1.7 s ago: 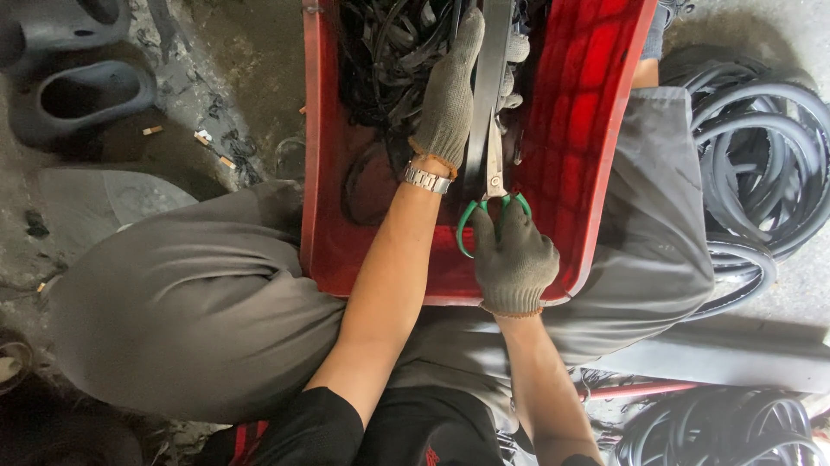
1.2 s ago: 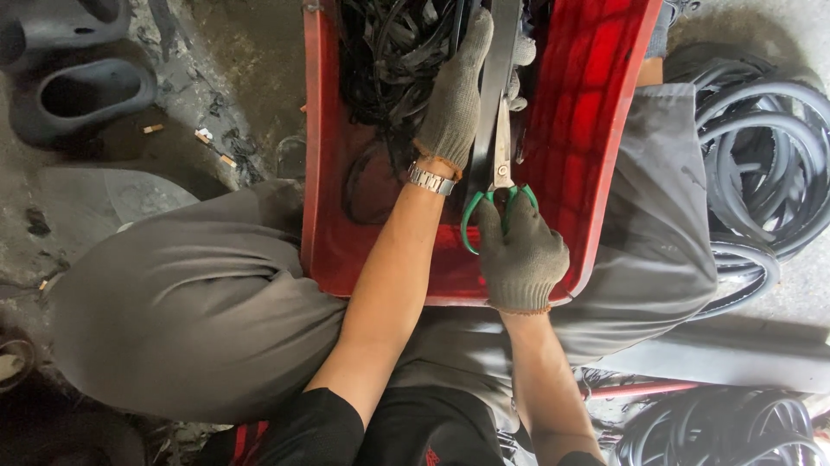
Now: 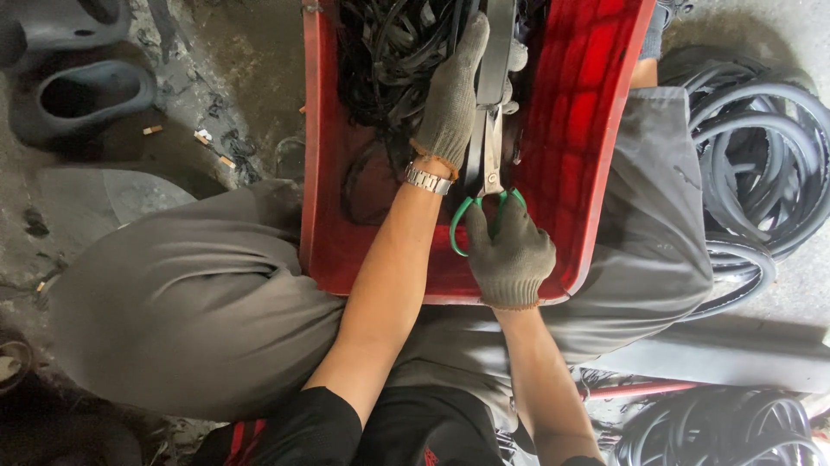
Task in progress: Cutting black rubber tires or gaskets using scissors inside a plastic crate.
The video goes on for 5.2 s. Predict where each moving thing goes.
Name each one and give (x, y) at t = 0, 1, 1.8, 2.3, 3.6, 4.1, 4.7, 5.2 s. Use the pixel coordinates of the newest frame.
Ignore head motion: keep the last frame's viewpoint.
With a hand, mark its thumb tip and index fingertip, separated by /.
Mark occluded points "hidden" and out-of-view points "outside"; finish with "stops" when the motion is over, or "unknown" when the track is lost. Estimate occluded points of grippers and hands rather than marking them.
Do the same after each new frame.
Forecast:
green-handled scissors: (492, 180) (513, 145) (495, 193) (491, 179) (495, 163) (491, 180) (490, 163) (498, 150)
left hand: (478, 25)/(501, 52) (484, 41)/(489, 39) (474, 24)/(511, 18) (452, 43)/(468, 12) (473, 63)/(475, 26) (462, 36)/(491, 39) (468, 28)/(492, 35) (473, 29)/(506, 47)
right hand: (470, 204)/(497, 205) (492, 177)/(513, 192) (472, 220)/(494, 219) (469, 203)/(494, 206) (471, 190)/(494, 192) (468, 204)/(493, 205) (468, 189)/(494, 190) (475, 179)/(498, 188)

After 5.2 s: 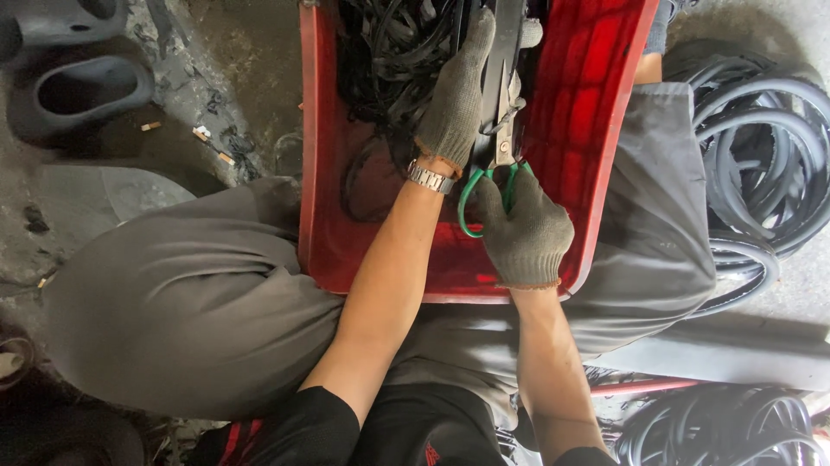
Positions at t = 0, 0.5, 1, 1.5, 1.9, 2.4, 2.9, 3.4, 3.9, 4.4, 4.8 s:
green-handled scissors: (503, 149) (510, 150) (499, 180) (502, 161) (508, 148) (515, 146) (504, 177) (509, 192) (504, 192) (508, 175) (510, 166)
left hand: (480, 26)/(513, 45) (477, 38)/(488, 18) (477, 18)/(509, 30) (491, 15)/(520, 53) (495, 29)/(513, 45) (486, 40)/(491, 25) (480, 10)/(518, 20) (488, 11)/(530, 17) (486, 11)/(523, 39) (494, 23)/(524, 59) (495, 22)/(525, 52)
right hand: (479, 178)/(502, 187) (493, 183)/(507, 190) (480, 206)/(499, 209) (479, 187)/(501, 186) (489, 178)/(508, 190) (498, 179)/(516, 186) (492, 206)/(506, 205) (488, 220)/(507, 218) (486, 221)/(508, 218) (484, 200)/(508, 208) (488, 194)/(510, 200)

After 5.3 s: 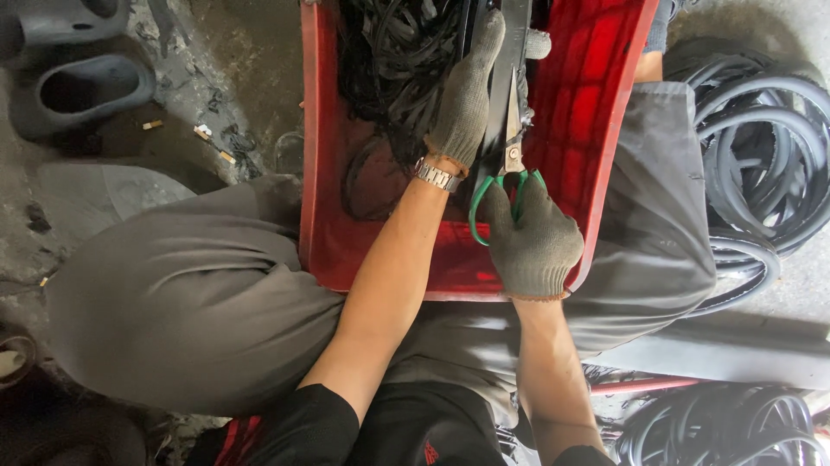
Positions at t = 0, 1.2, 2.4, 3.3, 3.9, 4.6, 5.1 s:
green-handled scissors: (514, 154) (533, 107) (512, 178) (519, 140) (530, 117) (521, 144) (513, 176)
black rubber ring: (508, 65) (512, 70) (516, 61) (511, 69) (514, 68) (497, 81) (517, 61)
left hand: (493, 38)/(493, 16) (497, 39)/(510, 24) (497, 34)/(511, 9) (495, 39)/(504, 22) (497, 53)/(505, 26) (484, 23)/(515, 23) (497, 15)/(535, 32)
right hand: (490, 186)/(514, 197) (514, 139)/(539, 155) (488, 205)/(511, 203) (496, 172)/(519, 182) (508, 148)/(535, 169) (514, 173)/(528, 189) (492, 205)/(517, 195)

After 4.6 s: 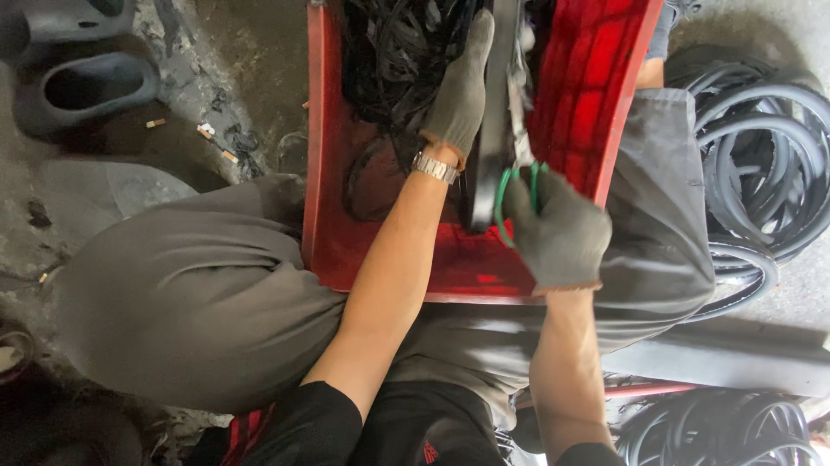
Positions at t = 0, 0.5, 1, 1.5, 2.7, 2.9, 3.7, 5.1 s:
green-handled scissors: (521, 148) (513, 179) (510, 159) (511, 148) (512, 155) (499, 170) (507, 153) (534, 103)
black rubber ring: (497, 84) (518, 65) (515, 61) (510, 63) (496, 74) (496, 70) (513, 60) (514, 78)
left hand: (484, 26)/(515, 27) (499, 20)/(535, 37) (501, 29)/(539, 28) (500, 22)/(526, 48) (489, 20)/(512, 47) (482, 17)/(505, 15) (497, 34)/(517, 47) (498, 49)/(501, 38)
right hand: (514, 176)/(528, 192) (492, 208)/(516, 198) (487, 184)/(512, 185) (489, 176)/(511, 185) (499, 183)/(511, 190) (481, 193)/(499, 199) (485, 181)/(508, 189) (516, 135)/(542, 152)

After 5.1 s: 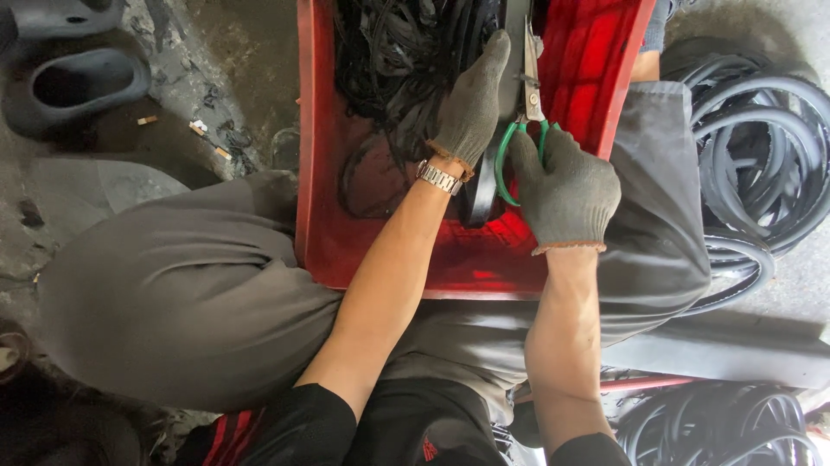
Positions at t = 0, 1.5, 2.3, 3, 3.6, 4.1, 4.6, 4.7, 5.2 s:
green-handled scissors: (533, 102) (506, 155) (517, 126) (530, 99) (535, 122) (511, 186) (510, 150) (511, 146) (512, 134)
black rubber ring: (512, 78) (513, 61) (511, 58) (511, 68) (511, 75) (517, 68) (519, 56) (520, 56) (513, 55)
left hand: (497, 49)/(499, 38) (498, 28)/(525, 49) (495, 34)/(514, 55) (495, 39)/(502, 32) (483, 42)/(490, 25) (492, 19)/(538, 21) (500, 33)/(529, 21) (500, 32)/(527, 21) (495, 33)/(524, 46)
right hand: (515, 134)/(541, 152) (484, 180)/(507, 183) (495, 155)/(517, 170) (511, 130)/(529, 146) (519, 151)/(536, 168) (488, 214)/(515, 202) (484, 176)/(512, 179) (485, 173)/(511, 177) (489, 162)/(508, 168)

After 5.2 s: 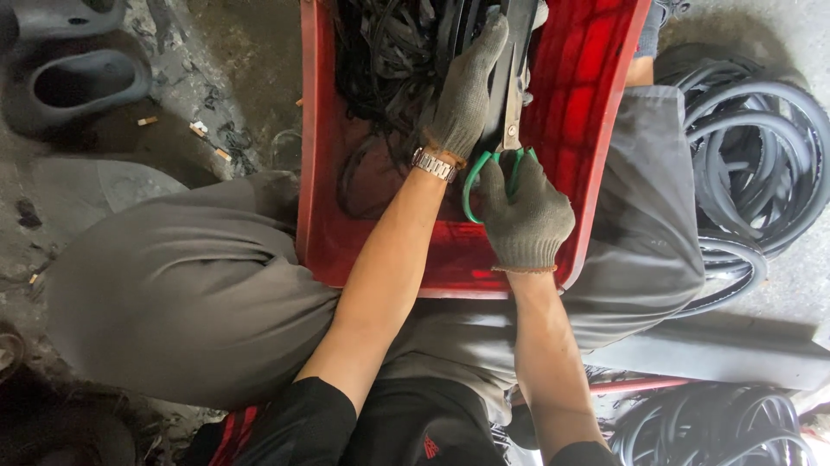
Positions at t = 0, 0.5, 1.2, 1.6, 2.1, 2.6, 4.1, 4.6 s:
green-handled scissors: (511, 132) (522, 109) (535, 88) (516, 154) (514, 169) (509, 147) (542, 92) (522, 164)
black rubber ring: (512, 54) (511, 61) (514, 66) (492, 80) (526, 64) (522, 57) (517, 73) (510, 88)
left hand: (495, 33)/(523, 46) (493, 41)/(509, 27) (494, 45)/(506, 28) (471, 19)/(506, 19) (511, 20)/(546, 25) (506, 33)/(532, 51) (502, 51)/(512, 30) (478, 33)/(531, 61)
right hand: (488, 161)/(507, 167) (501, 140)/(519, 147) (519, 122)/(538, 137) (507, 183)/(521, 192) (486, 195)/(517, 186) (483, 173)/(507, 177) (529, 125)/(544, 147) (504, 197)/(513, 178)

